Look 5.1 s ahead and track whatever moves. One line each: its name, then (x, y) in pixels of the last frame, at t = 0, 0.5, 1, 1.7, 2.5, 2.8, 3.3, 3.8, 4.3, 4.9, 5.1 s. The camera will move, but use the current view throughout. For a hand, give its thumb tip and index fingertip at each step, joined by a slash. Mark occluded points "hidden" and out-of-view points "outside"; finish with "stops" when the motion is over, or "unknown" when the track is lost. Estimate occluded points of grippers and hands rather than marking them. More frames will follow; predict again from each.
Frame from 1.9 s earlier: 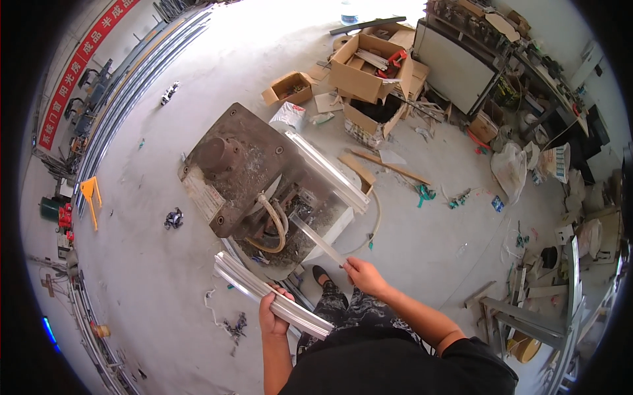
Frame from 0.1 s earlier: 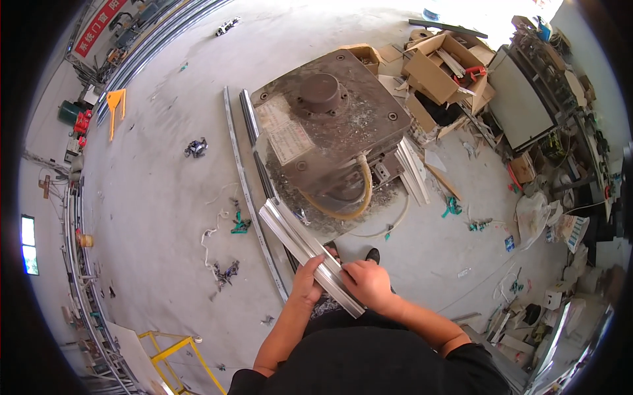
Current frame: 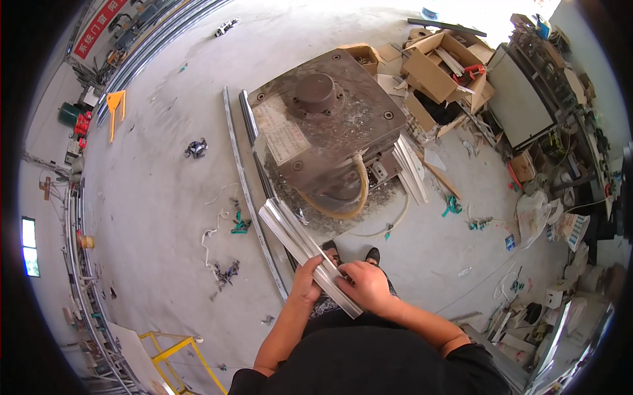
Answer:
bundle of aluminum profiles: (308, 259) (305, 262) (298, 262) (263, 300) (83, 267) (149, 245) (287, 242) (339, 264) (305, 246) (278, 234) (273, 237)
aluminum profile strip: hidden (340, 245) (383, 215) (376, 218) (387, 231) (386, 233) (363, 212) (379, 238) (408, 271) (389, 229) (378, 220)
left hand: (320, 258)/(325, 253) (308, 259)/(310, 251) (300, 258)/(300, 249) (293, 333)/(292, 306) (226, 393)/outside (225, 297)/(232, 285) (317, 283)/(315, 262) (346, 296)/(341, 285) (317, 282)/(313, 272) (296, 268)/(290, 252) (293, 271)/(287, 256)
right hand: (341, 280)/(343, 272) (379, 275)/(379, 269) (408, 239)/(405, 239) (397, 245)/(396, 249) (394, 243)/(391, 249) (392, 246)/(390, 251) (378, 239)/(377, 246) (373, 225)/(376, 225) (403, 260)/(404, 265) (406, 253)/(406, 257) (398, 241)/(395, 251)

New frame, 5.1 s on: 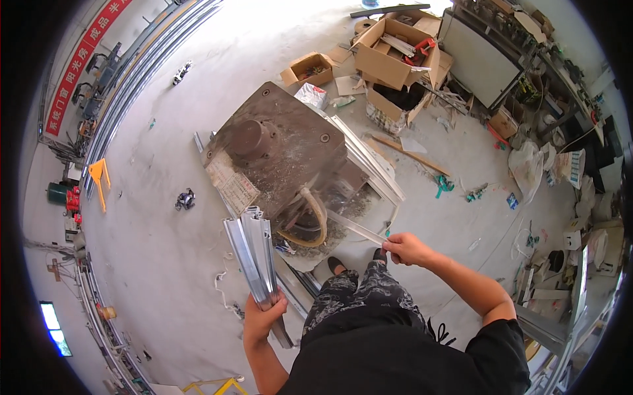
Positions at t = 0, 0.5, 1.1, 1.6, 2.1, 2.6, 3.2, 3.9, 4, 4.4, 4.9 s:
bundle of aluminum profiles: (260, 276) (265, 278) (231, 282) (220, 248) (252, 275) (288, 298) (256, 292) (266, 275) (273, 276) (292, 278) (274, 278)
aluminum profile strip: (359, 230) (348, 228) (343, 224) (364, 235) (343, 221) (344, 230) (399, 250) hidden hidden hidden hidden
aluminum profile strip: hidden hidden hidden hidden hidden hidden hidden hidden hidden (309, 267) (367, 290)
left hand: (286, 302)/(278, 290) (297, 301)/(286, 291) (246, 281)/(242, 275) (223, 243)/(223, 239) (247, 269)/(248, 258) (286, 294)/(282, 285) (257, 289)/(251, 278) (277, 277)/(273, 261) (286, 278)/(282, 262) (302, 277)/(303, 261) (272, 272)/(272, 264)
right hand: (384, 245)/(385, 255) (368, 247)/(372, 258) (363, 242)/(365, 255) (368, 243)/(369, 255) (362, 243)/(361, 253) (367, 254)/(367, 254) (412, 269)/(413, 265) (376, 239)/(374, 237) (334, 278)/(335, 273) (350, 284)/(352, 282) (417, 304)/(418, 298)

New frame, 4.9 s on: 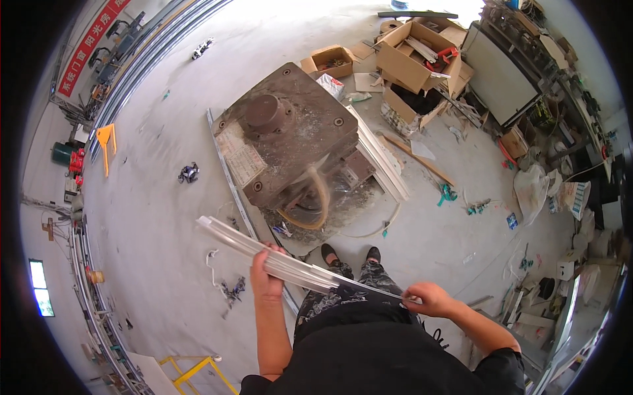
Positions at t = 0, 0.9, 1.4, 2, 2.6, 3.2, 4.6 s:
bundle of aluminum profiles: (267, 258) (255, 268) (263, 267) (245, 253) (238, 234) (276, 283) (270, 273)
aluminum profile strip: (358, 283) (363, 213) (349, 224) (348, 222) (349, 218) (363, 239) (372, 237)
left hand: (267, 251)/(267, 243) (246, 259)/(243, 251) (257, 259)/(255, 253) (241, 246)/(240, 240) (235, 228)/(235, 222) (276, 279)/(276, 274) (267, 266)/(267, 261)
right hand: (405, 305)/(408, 299) (400, 232)/(407, 238) (373, 251)/(378, 257) (369, 245)/(375, 253) (373, 245)/(377, 251) (356, 232)/(360, 232) (375, 239)/(367, 239)

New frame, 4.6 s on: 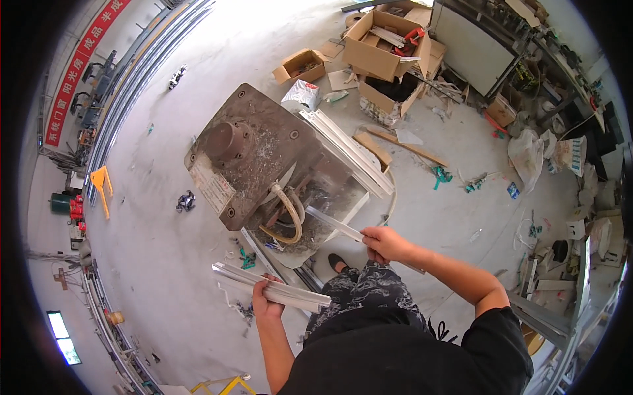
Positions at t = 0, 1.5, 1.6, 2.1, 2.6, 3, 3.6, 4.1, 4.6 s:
bundle of aluminum profiles: (270, 288) (249, 259) (249, 258) (283, 281) (292, 284) (277, 281) (278, 278) (288, 279) (288, 283)
aluminum profile strip: (362, 238) (358, 229) (355, 227) (333, 224) (331, 223) (404, 235) (361, 180) hidden hidden
aluminum profile strip: hidden hidden hidden hidden hidden hidden hidden (324, 255) (348, 218)
left hand: (266, 282)/(266, 277) (251, 256)/(251, 250) (254, 255)/(252, 249) (286, 278)/(284, 272) (293, 282)/(292, 275) (276, 276)/(274, 270) (280, 273)/(284, 270) (292, 272)/(291, 269) (286, 273)/(288, 275)
right hand: (364, 239)/(358, 240) (361, 235)/(359, 239) (359, 234)/(358, 238) (351, 240)/(353, 247) (355, 245)/(355, 250) (413, 256)/(415, 257) (374, 205)/(376, 205) (366, 266)/(372, 266) (383, 230)/(387, 234)

